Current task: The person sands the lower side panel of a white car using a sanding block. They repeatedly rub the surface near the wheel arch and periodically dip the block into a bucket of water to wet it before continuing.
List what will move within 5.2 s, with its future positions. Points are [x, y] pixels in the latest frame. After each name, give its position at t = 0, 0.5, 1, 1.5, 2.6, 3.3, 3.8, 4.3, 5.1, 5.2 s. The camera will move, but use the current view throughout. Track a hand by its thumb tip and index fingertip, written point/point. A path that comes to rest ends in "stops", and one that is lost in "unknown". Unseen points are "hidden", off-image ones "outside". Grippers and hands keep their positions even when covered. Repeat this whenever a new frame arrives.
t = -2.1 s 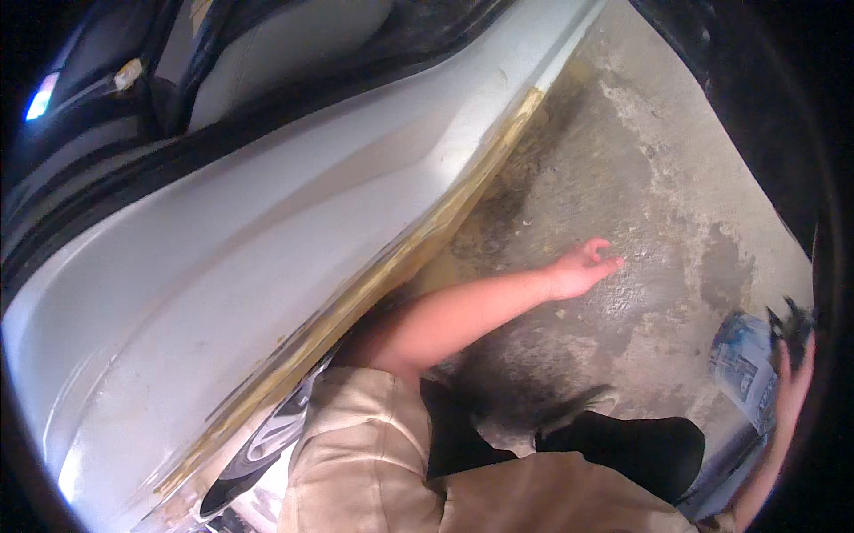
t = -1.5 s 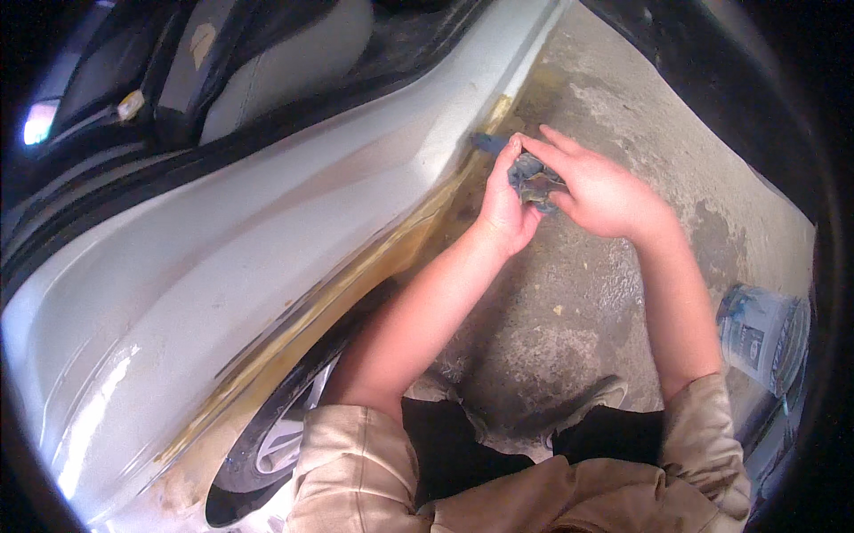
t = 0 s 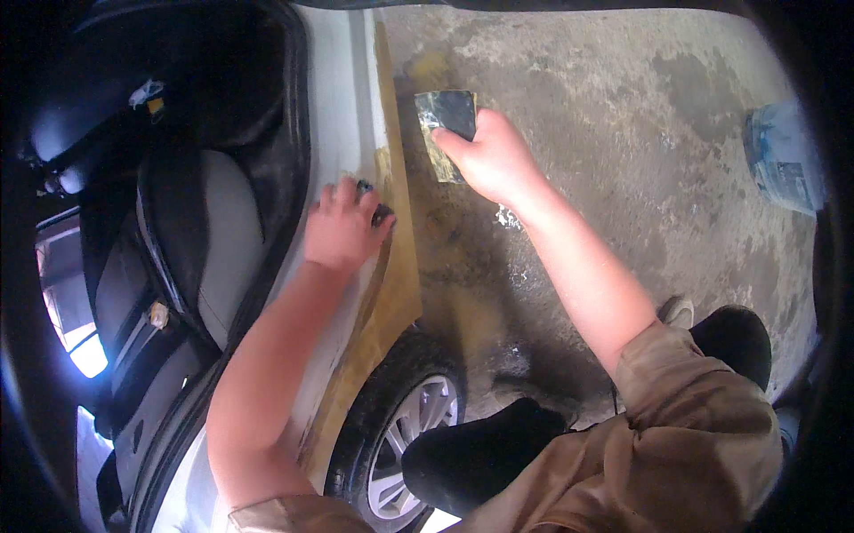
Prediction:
dark blue rag: [371, 207] [360, 134] [361, 231] [361, 209] [352, 193] [352, 193] [354, 196] [355, 193] [340, 174] [342, 173]
sandpaper sanding block: [446, 131] [464, 129] [440, 158] [407, 209] [396, 181] [401, 197] [400, 202] [400, 198] [404, 204] [395, 177]
left hand: [383, 222]/[370, 200] [369, 152]/[360, 140] [364, 246]/[360, 232] [365, 217]/[360, 204] [362, 195]/[348, 181] [362, 194]/[347, 182] [363, 195]/[350, 183] [365, 195]/[352, 182] [351, 170]/[336, 165] [353, 170]/[338, 164]
right hand: [434, 133]/[446, 140] [449, 129]/[453, 130] [432, 137]/[435, 135] [397, 201]/[411, 196] [386, 181]/[394, 171] [389, 189]/[395, 179] [383, 185]/[389, 176] [384, 179]/[395, 175] [381, 179]/[392, 177] [380, 159]/[390, 152]

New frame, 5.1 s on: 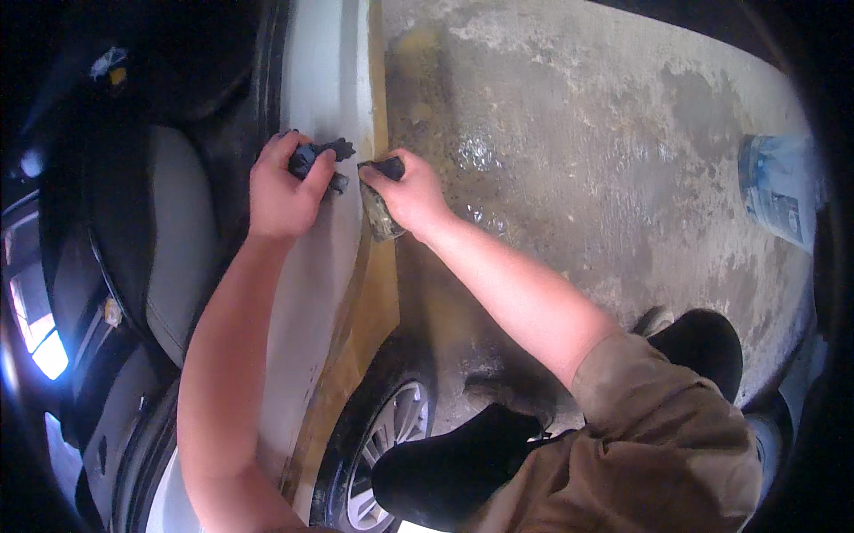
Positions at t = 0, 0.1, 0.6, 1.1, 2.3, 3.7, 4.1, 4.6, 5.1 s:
dark blue rag: [314, 159] [315, 158] [317, 158] [324, 160] [326, 146] [330, 142] [332, 141] stops
sandpaper sanding block: [383, 196] [375, 165] [378, 163] [392, 189] [377, 192] [373, 205] [375, 214] [460, 138] [380, 235]
left hand: [327, 155]/[309, 148] [329, 155]/[311, 147] [332, 156]/[313, 148] [335, 155]/[317, 144] [340, 145]/[321, 136] [344, 143]/[325, 129] [344, 141]/[325, 124] stops
right hand: [358, 166]/[371, 164] [360, 143]/[372, 136] [360, 142]/[367, 141] [370, 149]/[375, 151] [363, 175]/[374, 175] [367, 186]/[376, 186] [365, 198]/[374, 195] [475, 131]/[455, 145] [377, 264]/[371, 243]

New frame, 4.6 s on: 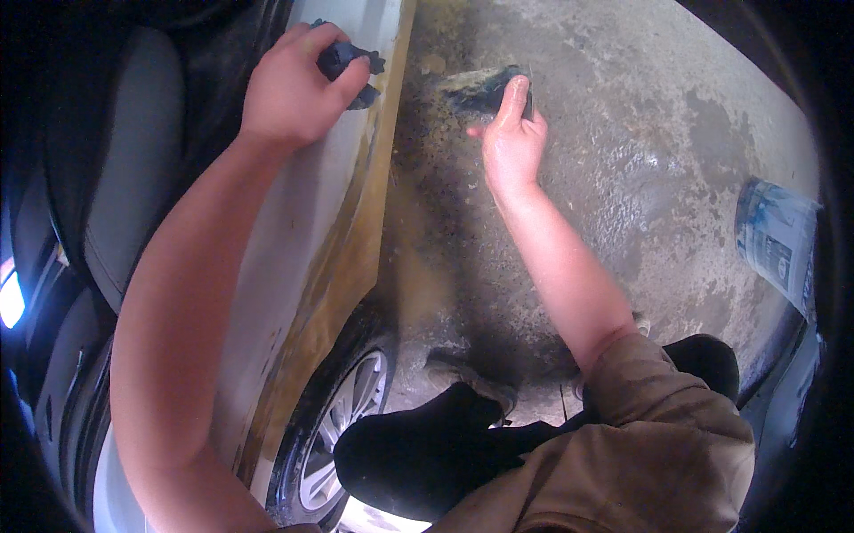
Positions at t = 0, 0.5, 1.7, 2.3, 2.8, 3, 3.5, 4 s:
sandpaper sanding block: [486, 92] [374, 179] [371, 201] [345, 299] [352, 249] [352, 279] [360, 213] [352, 266]
right hand: [507, 88]/[476, 98] [363, 213]/[363, 187] [348, 248]/[361, 212] [352, 307]/[336, 263] [366, 267]/[349, 232] [360, 277]/[345, 258] [369, 235]/[357, 208] [364, 236]/[360, 226]

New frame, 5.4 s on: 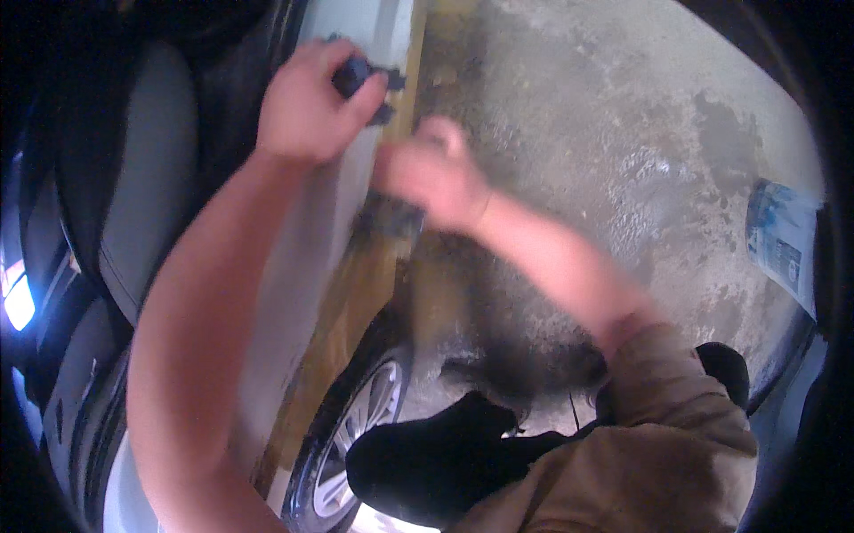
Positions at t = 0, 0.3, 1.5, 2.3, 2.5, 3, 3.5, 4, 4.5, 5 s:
dark blue rag: [360, 80] [362, 81] [364, 75] [314, 371] [315, 340] [213, 458] [216, 497] [218, 513] [223, 516] [224, 517]
sandpaper sanding block: [395, 211] [354, 338] [370, 254] [371, 260] [372, 258] [344, 296] [340, 361] [371, 284] [378, 276] [379, 273]
left hand: [378, 82]/[355, 62] [380, 79]/[353, 62] [378, 77]/[359, 50] [311, 398]/[296, 383] [317, 369]/[297, 355] [230, 468]/[202, 455] [228, 508]/[203, 499] [237, 517]/[200, 502] stops
right hand: [394, 205]/[375, 181] [375, 317]/[354, 286] [362, 298]/[349, 260] [376, 267]/[356, 246] [379, 264]/[355, 242] [360, 298]/[343, 273] [357, 339]/[332, 315] [364, 292]/[352, 272] [377, 274]/[358, 246] [378, 278]/[359, 242]

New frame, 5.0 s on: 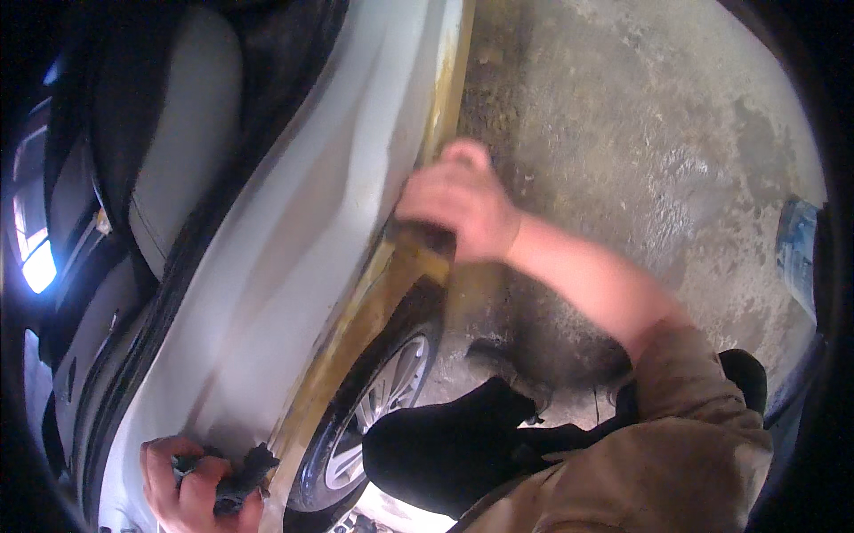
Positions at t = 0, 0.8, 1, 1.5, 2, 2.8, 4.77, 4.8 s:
sandpaper sanding block: [422, 240] [434, 175] [412, 294] [451, 200] [426, 231] [419, 234] [423, 232] [435, 212]
right hand: [420, 245]/[405, 208] [431, 212]/[418, 166] [426, 276]/[394, 256] [427, 182]/[422, 165] [404, 205]/[409, 206] [392, 227]/[392, 223] [391, 235]/[388, 231] [408, 209]/[403, 202]

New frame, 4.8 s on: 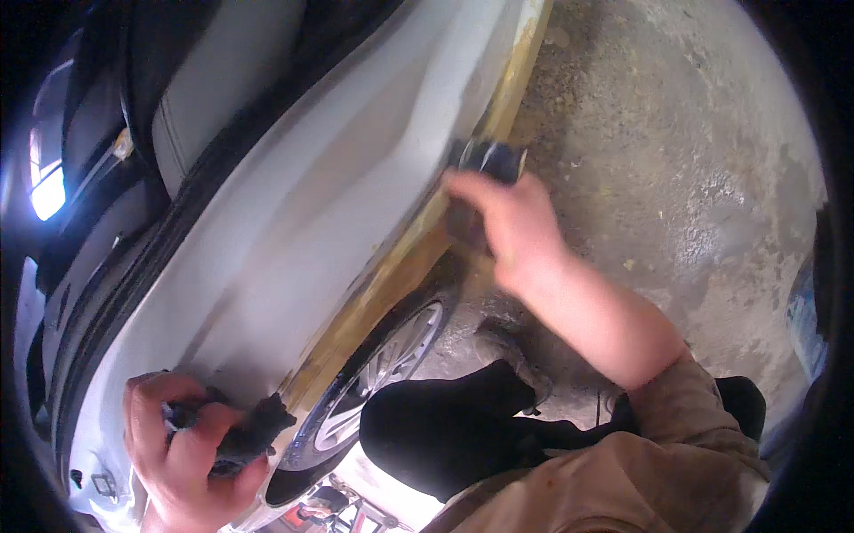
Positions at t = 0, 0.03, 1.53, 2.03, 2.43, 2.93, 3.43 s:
sandpaper sanding block: [479, 189] [493, 172] [542, 119] [540, 109] [538, 133] [533, 164] [504, 252]
left hand: [248, 448]/[218, 421] [248, 449]/[218, 423] [266, 447]/[222, 405] [265, 449]/[224, 408] [265, 456]/[224, 410] [270, 462]/[222, 414] [248, 454]/[213, 427]
right hand: [446, 185]/[440, 181] [466, 162]/[459, 155] [563, 129]/[571, 116] [550, 122]/[551, 107] [553, 136]/[563, 126] [545, 165]/[550, 152] [514, 260]/[529, 245]

